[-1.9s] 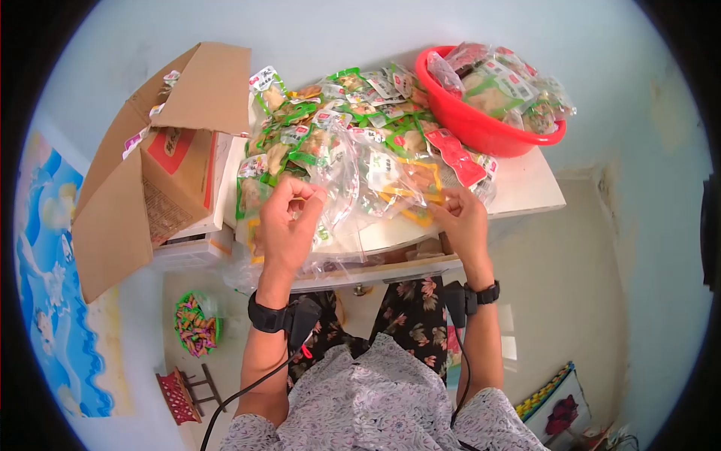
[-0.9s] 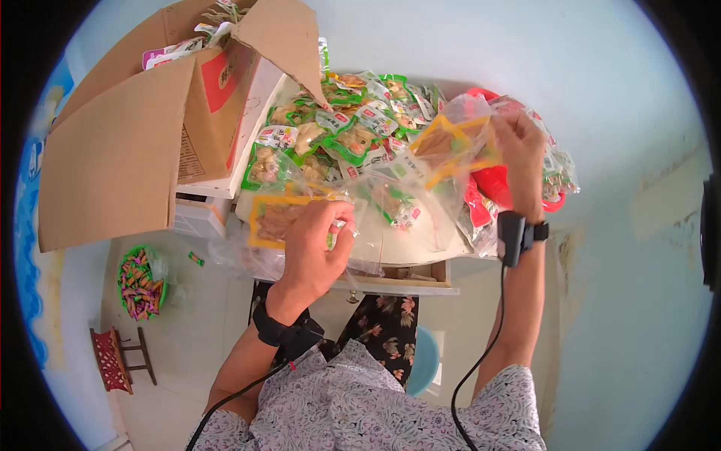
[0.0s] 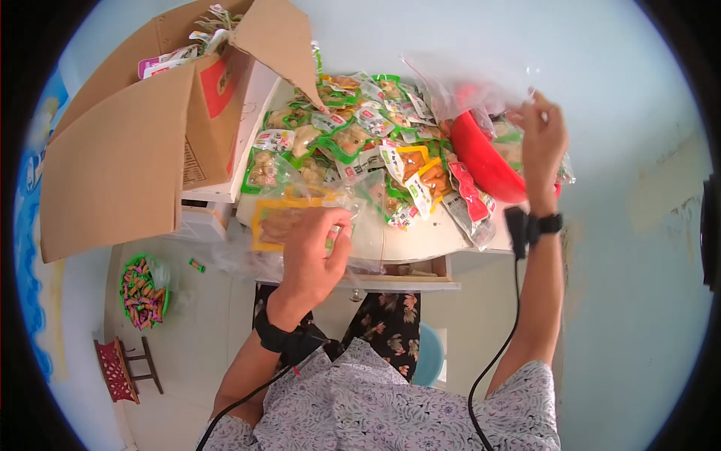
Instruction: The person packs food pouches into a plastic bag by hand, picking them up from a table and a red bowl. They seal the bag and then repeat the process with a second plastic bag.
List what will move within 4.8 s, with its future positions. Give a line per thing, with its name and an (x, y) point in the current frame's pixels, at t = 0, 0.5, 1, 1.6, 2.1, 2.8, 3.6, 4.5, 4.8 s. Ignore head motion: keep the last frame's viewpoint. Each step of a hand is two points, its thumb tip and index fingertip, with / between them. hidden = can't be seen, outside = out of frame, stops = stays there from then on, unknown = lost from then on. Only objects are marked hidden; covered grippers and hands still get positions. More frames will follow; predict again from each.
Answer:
clear zip bag: (467, 88) (445, 161) (457, 187) stops
yellow food pouch: (428, 186) (428, 186) (414, 188) (405, 248) (435, 239) (424, 249) (345, 214) (308, 198) (310, 199)
yellow food pouch: (406, 161) (406, 161) (406, 161) (406, 161) (406, 161) (406, 161) (406, 161) (406, 161) (412, 180)
left hand: (345, 232)/(347, 218) (364, 243)/(368, 228) (376, 256)/(373, 242) (397, 237)/(371, 210) (400, 242)/(380, 198) (373, 246)/(372, 240) (383, 253)/(383, 249) (361, 237)/(360, 235) (363, 239)/(359, 235)
right hand: (526, 108)/(526, 109) (447, 215)/(458, 218) (446, 196)/(443, 192) (425, 289)/(422, 278) (452, 261)/(450, 253) (447, 260)/(443, 254) (384, 212)/(377, 208) (427, 194)/(418, 194) (431, 170)/(430, 161)

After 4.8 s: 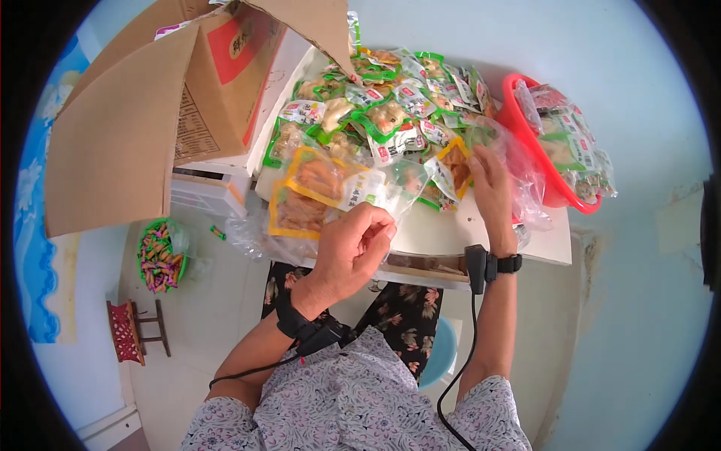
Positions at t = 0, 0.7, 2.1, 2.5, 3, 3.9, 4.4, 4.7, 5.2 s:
clear zip bag with yellow pouches: (344, 192) (347, 199) (334, 211) (320, 214) (338, 198) (366, 153) (387, 178) (383, 165) (396, 185)
yellow food pouch: (335, 180) (336, 184) (316, 185) hidden hidden hidden hidden hidden hidden
yellow food pouch: (451, 169) (460, 178) (389, 201) (332, 185) (328, 177) hidden hidden hidden hidden
left hand: (390, 230)/(387, 225) (389, 231)/(386, 225) (418, 238)/(418, 228) (419, 254)/(421, 249) (379, 235)/(383, 212) (320, 218)/(303, 180) (376, 219)/(353, 158) (385, 216)/(378, 185) (341, 217)/(372, 192)
right hand: (472, 160)/(472, 151) (472, 217)/(470, 197) (429, 223)/(421, 213) (377, 205)/(373, 183) (453, 210)/(456, 194) (402, 103)/(389, 24) (426, 155)/(405, 94) (466, 147)/(489, 94) (426, 213)/(448, 208)

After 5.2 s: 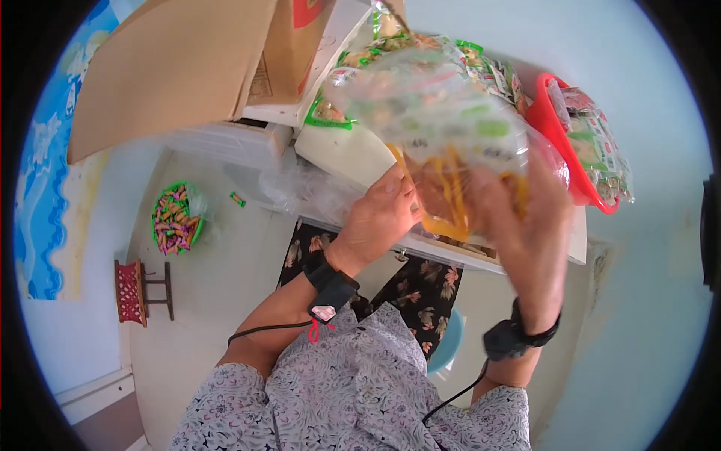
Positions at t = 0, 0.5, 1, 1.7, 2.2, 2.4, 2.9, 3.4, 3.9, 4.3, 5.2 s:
clear zip bag with yellow pouches: (445, 147) (424, 145) (454, 154) (377, 120) (395, 149) (402, 134) (403, 140) (417, 137) (437, 113) (436, 118) (424, 129)
left hand: (384, 175)/(413, 158) (421, 195)/(420, 155) (399, 164)/(406, 122) (368, 161)/(365, 127) (377, 183)/(381, 156) (391, 159)/(391, 143) (385, 162)/(388, 144) (400, 105)/(407, 97) (391, 44)/(407, 50) (382, 33)/(404, 45) (394, 83)/(400, 79)
right hand: (475, 172)/(493, 171) (477, 152)/(488, 155) (447, 168)/(440, 165) (430, 171)/(435, 169) (434, 188)/(451, 146) (427, 179)/(444, 143) (433, 179)/(440, 149) (469, 131)/(463, 120) (523, 106)/(507, 106) (523, 106)/(510, 100) (476, 133)/(467, 138)

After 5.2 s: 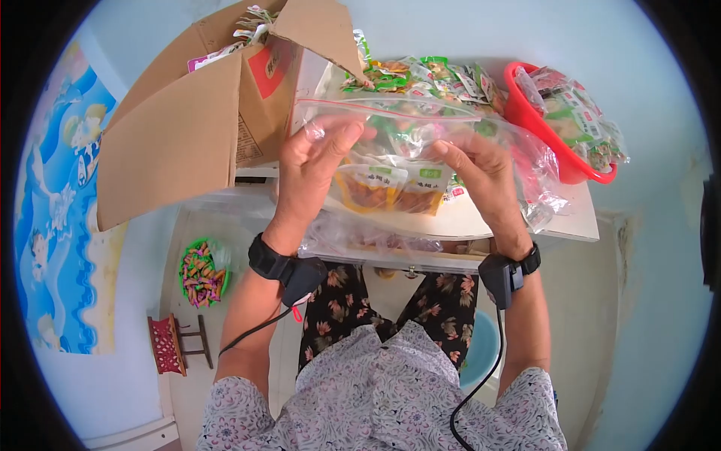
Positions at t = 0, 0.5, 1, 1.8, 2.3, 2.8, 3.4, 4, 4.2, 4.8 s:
clear zip bag with yellow pouches: (391, 156) (393, 169) (393, 183) (500, 124) (561, 107) stops
clear zip bag: (532, 171) (532, 171) (532, 171) (532, 171) (532, 171) (532, 171) (514, 145) (465, 165) (436, 179) (398, 228)
left hand: (351, 125)/(359, 119) (384, 158)/(363, 107) (376, 181)/(363, 126) (375, 193)/(363, 150) (382, 202)/(381, 160) (377, 199)/(381, 168) (376, 197)/(382, 170) (405, 184)/(412, 168) (384, 192)/(387, 171) (352, 259)/(353, 210)
right hand: (436, 147)/(432, 153) (430, 151)/(441, 172) (443, 162)/(446, 124) (514, 139)/(514, 131) (574, 101)/(584, 117) (589, 119)/(591, 128) (523, 200)/(531, 183) (491, 208)/(493, 192) (462, 214)/(463, 197) (459, 207)/(446, 198)

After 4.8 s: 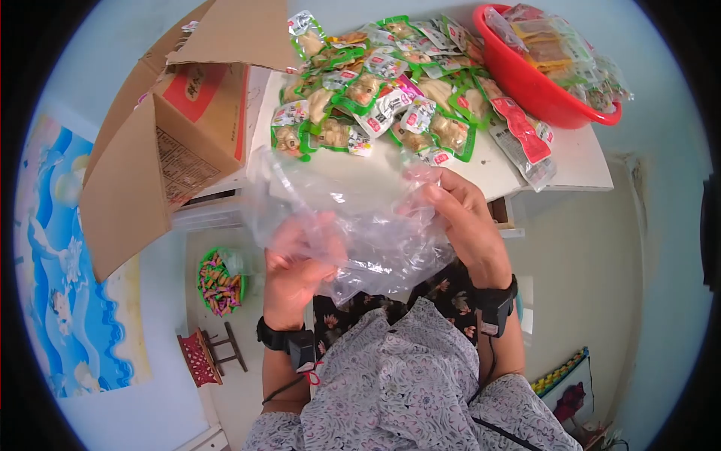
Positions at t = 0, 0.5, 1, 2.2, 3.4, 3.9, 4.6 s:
clear zip bag: (349, 225) (344, 211) (278, 155) (373, 153) (367, 155) (379, 153) (349, 157)
green food pouch: (442, 129) (442, 129) (438, 124) (474, 153) (446, 188) (384, 168) (348, 170)
left hand: (320, 261)/(313, 208) (286, 275)/(278, 246) (292, 289)/(274, 210) (405, 207)/(406, 185) (397, 202)/(404, 163) (441, 207)/(454, 142) (417, 217)/(422, 151)
right hand: (433, 181)/(420, 172) (428, 151)/(424, 153) (442, 135)/(453, 114) (468, 170)/(473, 156) (474, 188)/(477, 189) (430, 180)/(420, 164) (402, 189)/(406, 180)

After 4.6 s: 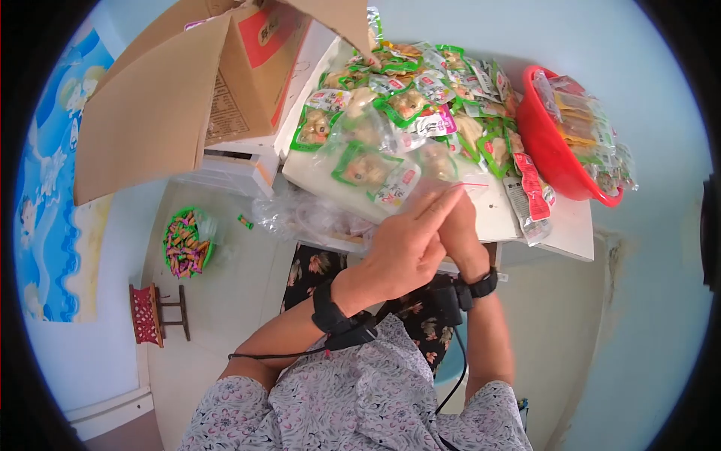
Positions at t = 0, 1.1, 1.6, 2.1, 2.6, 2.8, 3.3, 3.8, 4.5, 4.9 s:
clear zip bag: (389, 163) (376, 159) (397, 159) (443, 199) (408, 179) (410, 176) (419, 194) (427, 200) (422, 199) (407, 198)
green food pouch: (375, 175) (371, 169) (376, 175) (397, 201) (403, 159) (401, 160) (402, 156) (404, 161) (402, 173) hidden
green food pouch: (413, 100) (412, 104) (508, 220) (456, 210) (393, 196) (390, 193) (411, 204) (389, 189) (383, 199) hidden
green food pouch: (437, 161) (437, 161) (437, 161) (437, 161) (437, 161) (437, 161) (437, 161) (475, 171) (429, 220) (386, 218)
left hand: (432, 239)/(459, 182) (408, 224)/(417, 176) (434, 225)/(453, 154) (476, 267)/(516, 203) (450, 257)/(488, 191) (444, 253)/(479, 190) (391, 241)/(392, 172) (411, 252)/(418, 182) (456, 265)/(501, 197) (455, 267)/(494, 196)
right hand: (416, 209)/(421, 201) (433, 96)/(434, 100) (539, 236)/(537, 220) (492, 225)/(484, 219) (433, 195)/(432, 174) (443, 186)/(441, 170) (488, 173)/(491, 163) (465, 187)/(483, 182) (469, 230)/(466, 223) (413, 187)/(409, 180)

